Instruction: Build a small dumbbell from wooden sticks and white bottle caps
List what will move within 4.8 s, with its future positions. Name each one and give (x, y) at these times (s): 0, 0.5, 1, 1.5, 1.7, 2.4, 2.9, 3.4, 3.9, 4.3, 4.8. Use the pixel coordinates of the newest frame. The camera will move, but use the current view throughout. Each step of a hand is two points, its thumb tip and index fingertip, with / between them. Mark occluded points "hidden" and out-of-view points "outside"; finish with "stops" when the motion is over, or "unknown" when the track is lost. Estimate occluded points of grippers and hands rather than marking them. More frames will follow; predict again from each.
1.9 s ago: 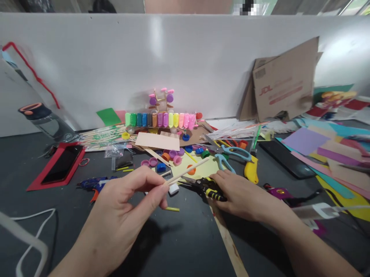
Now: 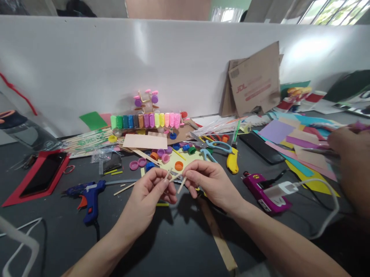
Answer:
black and yellow shears: (201, 192) (201, 192) (201, 192) (201, 192) (201, 192) (201, 192) (201, 192) (201, 192) (201, 192) (201, 192) (193, 184)
bundle of short wooden sticks: (177, 178) (177, 185) (176, 191) (179, 191) (179, 193) (178, 191) (178, 191) (178, 192) (180, 189) (162, 190) (136, 197)
left hand: (173, 176)/(172, 180) (180, 181)/(185, 190) (183, 184)/(186, 194) (187, 188)/(190, 198) (188, 189)/(190, 199) (186, 190)/(190, 200) (187, 189)/(190, 199) (186, 190)/(189, 199) (188, 194)/(195, 202) (167, 190)/(172, 194) (137, 195)/(147, 195)
right hand: (182, 170)/(183, 178) (179, 174)/(181, 181) (175, 183)/(176, 185) (176, 181)/(182, 185) (175, 184)/(180, 187) (178, 187)/(179, 189) (176, 187)/(179, 191) (177, 187)/(179, 190) (178, 187)/(185, 193) (179, 176)/(177, 176) (203, 189)/(193, 178)

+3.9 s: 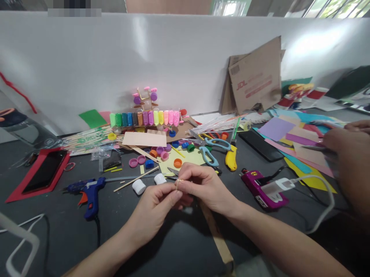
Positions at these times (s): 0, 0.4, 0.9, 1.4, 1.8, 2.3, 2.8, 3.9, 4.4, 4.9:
black and yellow shears: (192, 185) (192, 185) (194, 180) (172, 193) (171, 195) (171, 198) (171, 199) (174, 198) (175, 199) (177, 198)
bundle of short wooden sticks: (178, 185) (161, 186) (135, 193) (136, 193) (135, 199) (133, 199) (136, 198) (138, 199) (143, 199) (142, 202)
left hand: (185, 190)/(192, 198) (165, 186)/(170, 190) (135, 191)/(145, 191) (133, 193)/(142, 194) (132, 196)/(141, 198) (131, 196)/(136, 202) (134, 197)/(137, 209) (136, 198)/(140, 210) (140, 200)/(142, 221) (140, 200)/(153, 208)
right hand: (175, 183)/(182, 189) (177, 173)/(176, 173) (201, 185)/(192, 175) (176, 198)/(161, 181) (174, 199)/(161, 185) (180, 201)/(165, 189) (173, 202)/(161, 188) (179, 199)/(167, 190) (179, 201)/(166, 188) (181, 199)/(169, 190)

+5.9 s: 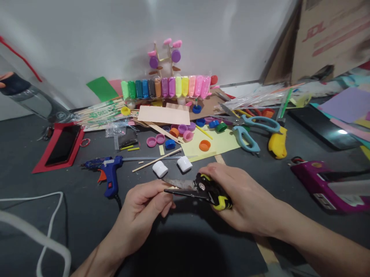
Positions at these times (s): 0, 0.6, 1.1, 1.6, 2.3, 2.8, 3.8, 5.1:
bundle of short wooden sticks: (171, 190) (168, 187) (168, 188) (168, 189) (161, 196) (162, 197) (154, 184) (150, 179)
left hand: (168, 189)/(175, 209) (169, 187)/(172, 210) (168, 188)/(173, 204) (170, 188)/(177, 195) (165, 188)/(167, 193) (165, 192)/(165, 196) (158, 182)/(163, 186) (163, 178)/(158, 188)
right hand: (216, 197)/(199, 182) (212, 194)/(199, 180) (215, 195)/(199, 180) (215, 197)/(199, 181) (206, 198)/(195, 182) (210, 198)/(198, 189) (215, 193)/(200, 182) (211, 193)/(199, 180)

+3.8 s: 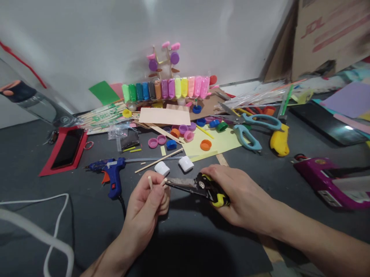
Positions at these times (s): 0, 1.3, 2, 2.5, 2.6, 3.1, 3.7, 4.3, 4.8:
black and yellow shears: (211, 191) (210, 189) (210, 193) (209, 192) (212, 186) (211, 191) (212, 188) (214, 191) (229, 157)
bundle of short wooden sticks: (156, 184) (152, 179) (153, 182) (155, 182) (153, 180) (155, 183) (159, 187) (166, 194) (170, 183)
left hand: (160, 181)/(165, 186) (164, 178)/(160, 188) (164, 183)/(160, 192) (164, 181)/(161, 189) (163, 179)/(160, 188) (165, 179)/(162, 191) (166, 182)/(169, 192) (172, 189)/(185, 195) (178, 183)/(187, 173)
right hand: (216, 192)/(202, 182) (213, 191)/(201, 179) (213, 196)/(200, 187) (217, 193)/(203, 185) (216, 188)/(204, 178) (215, 193)/(200, 180) (214, 190)/(202, 176) (220, 193)/(205, 185) (226, 164)/(231, 154)

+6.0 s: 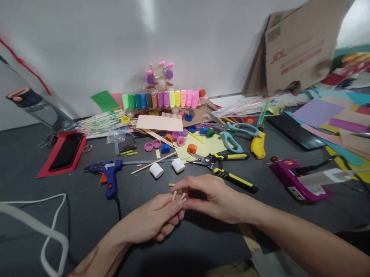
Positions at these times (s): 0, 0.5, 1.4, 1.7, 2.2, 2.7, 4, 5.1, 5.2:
bundle of short wooden sticks: (179, 197) (174, 192) (173, 192) (175, 195) (175, 191) (176, 185) (172, 188) (181, 202) (181, 202)
left hand: (186, 195)/(180, 216) (185, 190)/(178, 198) (179, 188)/(184, 195) (184, 197)/(187, 208) (182, 193)/(192, 197) (171, 181)/(183, 187) (179, 187)/(187, 190) (183, 199)/(186, 205) (181, 201)/(184, 208)
right hand: (181, 203)/(173, 193) (180, 191)/(184, 194) (178, 204)/(183, 210) (178, 209)/(189, 214) (174, 203)/(178, 216) (177, 194)/(179, 208) (174, 198)/(176, 209) (182, 202)/(184, 208) (181, 204)/(185, 210)

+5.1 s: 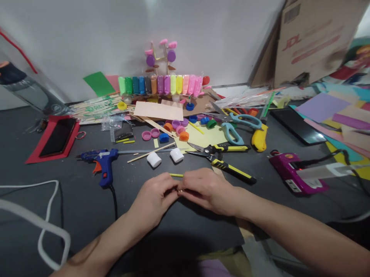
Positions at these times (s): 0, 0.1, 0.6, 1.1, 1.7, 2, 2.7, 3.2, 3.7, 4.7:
bundle of short wooden sticks: (179, 191) (179, 191) (178, 192) (186, 174) (186, 184) (183, 179) (176, 174) (176, 177) (178, 185) (188, 178)
left hand: (181, 189)/(184, 194) (179, 190)/(182, 197) (178, 190)/(178, 199) (182, 182)/(190, 180) (187, 190)/(188, 198) (186, 183)/(192, 183) (181, 177)/(184, 183) (180, 181)/(186, 185) (181, 186)/(189, 196) (175, 171)/(185, 174)
right hand: (180, 191)/(182, 197) (179, 193)/(182, 199) (180, 191)/(185, 199) (186, 165)/(193, 170) (184, 171)/(192, 177) (180, 172)/(189, 175) (189, 164)/(187, 166) (201, 173)/(185, 158) (198, 187)/(180, 180) (196, 168)/(201, 175)

